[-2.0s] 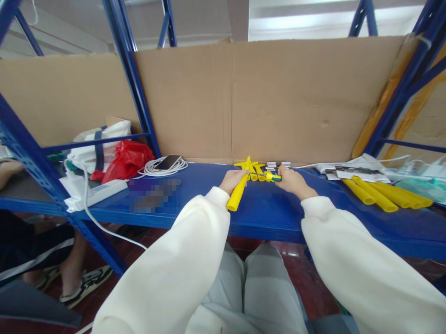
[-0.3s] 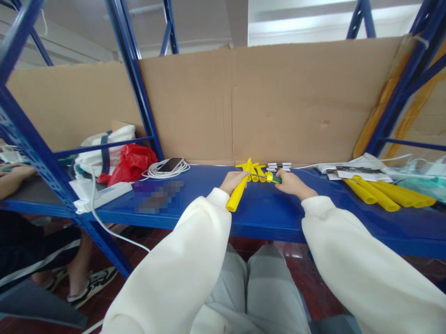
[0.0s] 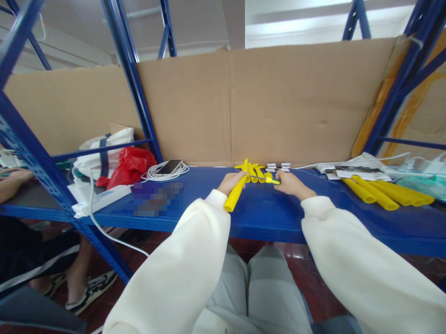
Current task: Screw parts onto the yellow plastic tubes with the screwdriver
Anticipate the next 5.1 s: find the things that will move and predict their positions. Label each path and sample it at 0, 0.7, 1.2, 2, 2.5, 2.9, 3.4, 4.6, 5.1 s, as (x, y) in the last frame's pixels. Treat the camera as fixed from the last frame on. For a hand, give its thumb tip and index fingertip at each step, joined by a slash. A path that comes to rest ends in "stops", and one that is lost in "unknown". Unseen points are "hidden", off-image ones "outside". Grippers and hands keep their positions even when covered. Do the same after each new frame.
yellow T-shaped plastic tube handle: (236, 190) (237, 190) (240, 194) (244, 194) (244, 195) (245, 194) (241, 192) hidden (227, 184)
green and yellow screwdriver: (270, 180) (270, 181) (261, 190) stops
left hand: (247, 173)/(245, 182) (247, 170)/(245, 179) (252, 175)/(252, 183) (258, 178)/(256, 186) (257, 179)/(256, 187) (256, 178)/(256, 185) (250, 174)/(251, 182) unknown
right hand: (276, 186)/(274, 180) (276, 187)/(272, 183) (258, 185)/(257, 183) (261, 179)/(262, 181) stops

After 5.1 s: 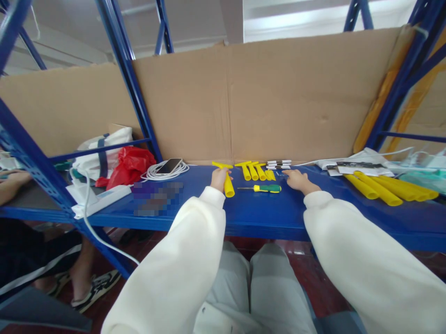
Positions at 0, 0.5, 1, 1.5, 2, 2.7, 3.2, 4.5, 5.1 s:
yellow T-shaped plastic tube handle: (227, 183) (230, 187) (232, 187) (233, 188) (232, 187) (232, 190) stops
green and yellow screwdriver: (262, 188) (262, 188) (262, 188) (262, 188) (260, 189) (264, 174) stops
left hand: (230, 170)/(231, 168) (233, 176)/(232, 171) (236, 179)/(237, 174) (237, 179)/(237, 171) (236, 179)/(235, 170) (237, 181)/(237, 169) (240, 184)/(240, 170) stops
right hand: (288, 180)/(279, 173) (287, 180)/(277, 175) (284, 179)/(276, 177) (279, 176)/(277, 181) (260, 193)/(262, 190) (267, 178)/(267, 173) (267, 178)/(266, 173) (268, 180)/(268, 173) (271, 179)/(270, 170)

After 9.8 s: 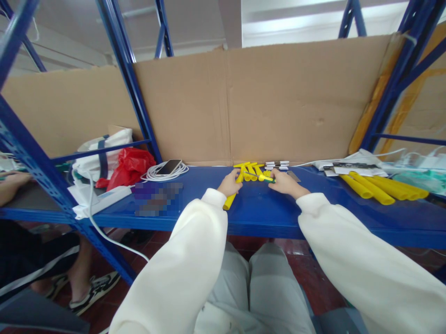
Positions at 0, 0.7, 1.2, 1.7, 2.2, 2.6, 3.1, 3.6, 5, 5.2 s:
green and yellow screwdriver: (265, 177) (265, 178) (265, 178) (266, 179) (265, 180) (266, 178) (265, 177) (266, 177) (262, 187) (264, 188)
left hand: (239, 185)/(242, 171) (239, 185)/(242, 171) (240, 185)/(242, 171) (240, 185)/(242, 171) (241, 185)/(243, 171) (240, 185)/(243, 171) (240, 185)/(243, 171) (240, 185)/(243, 171) (243, 181)/(246, 166) (248, 182)/(255, 166)
right hand: (270, 184)/(268, 178) (270, 183)/(267, 178) (270, 183)/(267, 177) (270, 184)/(268, 178) (268, 185)/(267, 182) (268, 183)/(266, 179) (269, 182)/(266, 178) (269, 182)/(266, 179) (264, 185)/(259, 183) (259, 176)/(256, 172)

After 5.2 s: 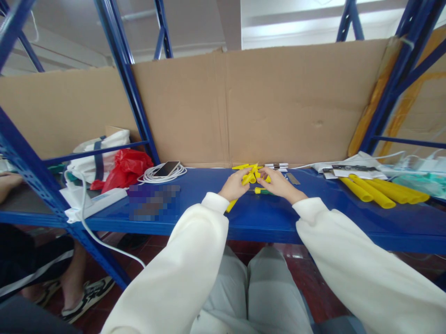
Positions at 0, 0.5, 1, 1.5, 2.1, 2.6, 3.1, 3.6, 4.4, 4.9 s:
yellow T-shaped plastic tube handle: (240, 190) (244, 189) (240, 189) (237, 188) (250, 185) (280, 180) (263, 175) (236, 178) (239, 179) (235, 179)
thin metal scraper blade: hidden hidden hidden hidden hidden hidden hidden (257, 164) (262, 171) (296, 175)
left hand: (246, 184)/(254, 169) (250, 186)/(259, 173) (247, 182)/(250, 166) (244, 181)/(244, 166) (258, 176)/(257, 161) (285, 171)/(285, 168) (272, 164)/(273, 160) (239, 178)/(253, 169) (243, 182)/(258, 174) (238, 181)/(252, 173)
right hand: (257, 178)/(254, 174) (261, 175)/(258, 178) (269, 172)/(266, 174) (291, 181)/(288, 182) (290, 181)/(288, 180) (299, 167)/(296, 168) (289, 176)/(286, 176) (286, 184)/(279, 181) (264, 178)/(265, 181) (296, 174)/(297, 176)

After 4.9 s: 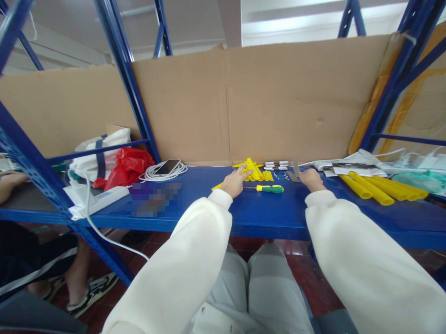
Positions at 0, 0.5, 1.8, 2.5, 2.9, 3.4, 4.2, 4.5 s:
yellow T-shaped plastic tube handle: (236, 177) (238, 177) (242, 179) (243, 178) (250, 176) (251, 167) (239, 173) (239, 173)
small yellow clamp plate: (254, 168) (256, 169) (270, 171) (270, 175) stops
left hand: (239, 179)/(253, 171) (241, 180)/(255, 172) (243, 181)/(256, 172) (245, 180)/(256, 170) (248, 181)/(257, 168) (247, 176)/(253, 168) (244, 180)/(243, 172) (243, 179)/(241, 171)
right hand: (297, 172)/(297, 173) (293, 174)/(298, 175) (265, 172)/(268, 171) (264, 167)/(264, 170) (264, 164)/(265, 160) (281, 154)/(280, 156) (271, 163)/(274, 164) (271, 164)/(272, 165)

